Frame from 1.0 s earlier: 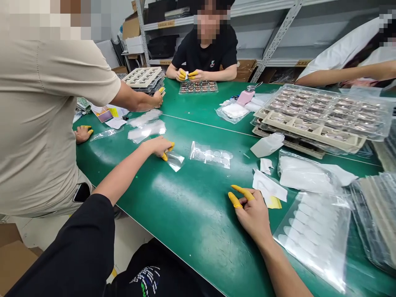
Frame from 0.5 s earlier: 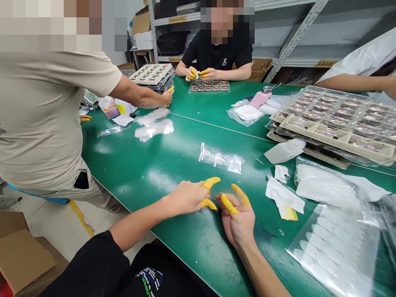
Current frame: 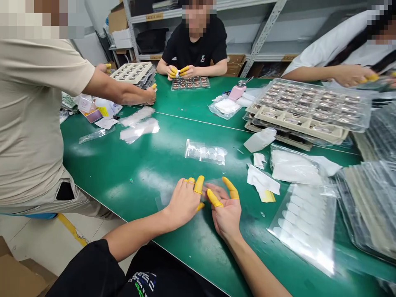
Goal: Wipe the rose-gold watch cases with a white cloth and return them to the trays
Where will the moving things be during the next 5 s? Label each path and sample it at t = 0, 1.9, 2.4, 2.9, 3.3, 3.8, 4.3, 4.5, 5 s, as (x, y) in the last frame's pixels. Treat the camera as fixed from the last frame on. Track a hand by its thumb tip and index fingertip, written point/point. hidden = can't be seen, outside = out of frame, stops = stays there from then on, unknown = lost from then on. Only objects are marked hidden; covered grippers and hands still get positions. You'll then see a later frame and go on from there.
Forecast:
small clear plastic film strip: (209, 192) (321, 196) (315, 205) (310, 211) (301, 207) (299, 208) (302, 203) hidden hidden
crinkled clear plastic bag: (205, 153) (325, 190) (317, 197) (312, 203) (307, 200) (308, 199) (312, 195) hidden hidden
left hand: (201, 202)/(200, 182) (211, 168)/(208, 162) (214, 172)/(211, 169) (211, 171)/(209, 168) (210, 170)/(208, 166) (210, 169)/(207, 165) (211, 170)/(208, 166) (210, 170)/(209, 167) (209, 183)/(214, 183)
right hand: (209, 192)/(222, 180) (324, 197)/(336, 188) unknown

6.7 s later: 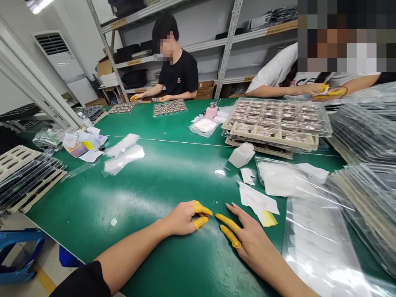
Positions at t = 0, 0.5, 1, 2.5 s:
right hand: (227, 230)/(226, 227) (228, 231)/(229, 233) (227, 229)/(223, 223) (226, 229)/(221, 216)

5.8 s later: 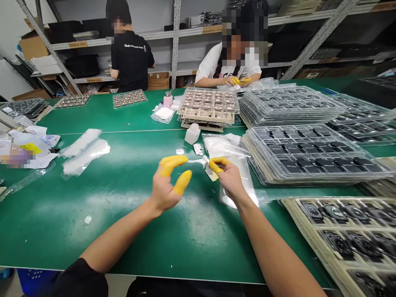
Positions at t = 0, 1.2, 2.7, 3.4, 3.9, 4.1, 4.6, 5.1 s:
white wiping cloth: (203, 163) (184, 183) (186, 173) (205, 165) (200, 174) (217, 168) (215, 174) (220, 171)
clear tray of rose-gold watch cases: hidden (99, 87) (114, 105) (166, 167) (160, 179) (157, 179) (157, 180) (147, 166)
rose-gold watch case: hidden hidden hidden (196, 161) (190, 183) (187, 183) (185, 184) (174, 178)
rose-gold watch case: hidden hidden hidden (185, 167) (177, 188) (173, 188) (172, 189) (161, 177)
left hand: (190, 176)/(185, 160) (181, 175)/(177, 170) (104, 103)/(109, 106) unknown
right hand: (208, 166)/(207, 165) (186, 179)/(187, 177) (189, 179)/(187, 173) (209, 158)/(196, 163) (208, 177)/(206, 174) (217, 164)/(216, 162) (228, 177)/(223, 175) (218, 162)/(217, 163)

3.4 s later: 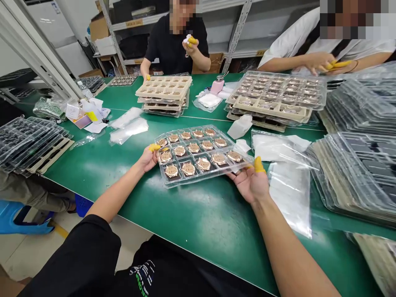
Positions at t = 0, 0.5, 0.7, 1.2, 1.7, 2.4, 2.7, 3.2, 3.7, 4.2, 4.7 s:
white wiping cloth: (246, 161) (236, 170) (263, 168) (255, 176) (267, 171) (260, 113) (260, 112) (251, 118) (251, 117) (252, 116) (208, 169)
clear tray of rose-gold watch cases: (199, 153) (188, 164) (185, 163) (185, 164) (179, 147) stops
rose-gold watch case: (235, 156) (219, 177) (215, 176) (213, 178) (203, 167) (203, 167) (203, 167) (201, 167) (192, 167) (198, 169) (200, 173)
rose-gold watch case: (220, 159) (204, 178) (200, 177) (197, 177) (190, 161) stops
right hand: (256, 155)/(235, 157) (245, 175)/(243, 172) (265, 163)/(263, 162) (273, 182)/(266, 179) (268, 160)/(265, 162) (256, 112)/(257, 108) (253, 112)/(255, 108) (250, 119)/(252, 115) unknown

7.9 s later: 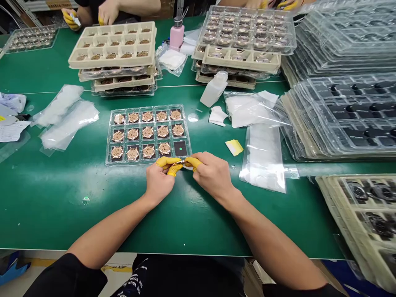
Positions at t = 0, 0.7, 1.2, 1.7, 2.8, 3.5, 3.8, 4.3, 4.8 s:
white wiping cloth: (188, 165) (187, 167) (185, 165) (184, 162) (186, 160) (214, 145) (211, 148) (225, 149) (223, 151)
rose-gold watch case: (181, 163) (181, 165) (179, 165) (177, 161) (179, 158) (179, 161) (178, 159) (179, 150) (184, 147)
left hand: (180, 165)/(177, 161) (184, 169)/(186, 165) (181, 169)/(185, 166) (181, 165)/(180, 158) (183, 162)/(179, 156) (187, 166)/(182, 159) (186, 162)/(177, 155) (182, 154)/(181, 148) (181, 144)/(183, 145)
right hand: (201, 162)/(188, 162) (197, 165)/(184, 161) (195, 165)/(183, 162) (190, 162)/(185, 159) (194, 161)/(188, 156) (212, 149)/(207, 147) (216, 144)/(211, 142) (223, 150)/(228, 143) (222, 150)/(224, 143)

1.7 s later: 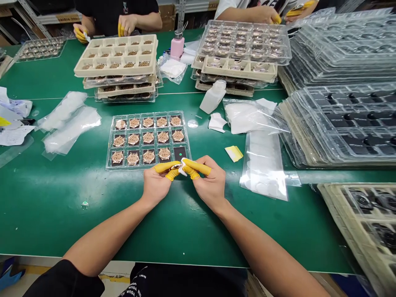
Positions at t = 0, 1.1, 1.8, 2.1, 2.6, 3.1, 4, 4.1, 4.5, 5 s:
white wiping cloth: (184, 167) (186, 166) (214, 151) (211, 154) (225, 155) (223, 157) (217, 159) (220, 165) (223, 175) (210, 178)
rose-gold watch case: (177, 167) (179, 164) (178, 167) (177, 165) (179, 156) (184, 153) stops
rose-gold watch case: (164, 153) (164, 153) (164, 153) (164, 153) (164, 153) (164, 153) (166, 154) (166, 155) (188, 175) (189, 180)
left hand: (181, 171)/(180, 164) (183, 168)/(179, 162) (187, 172)/(182, 165) (186, 168)/(177, 160) (182, 159)/(181, 154) (181, 149)/(184, 151) (166, 157)/(162, 152) (170, 159)/(167, 154) (200, 181)/(190, 171) (193, 187)/(195, 176)
right hand: (190, 168)/(184, 165) (194, 167)/(188, 162) (212, 155)/(207, 153) (216, 151)/(211, 148) (223, 157)/(228, 149) (222, 156)/(223, 149) (217, 160)/(214, 154) (221, 158)/(217, 155) (203, 171)/(206, 155) (205, 179)/(193, 165)

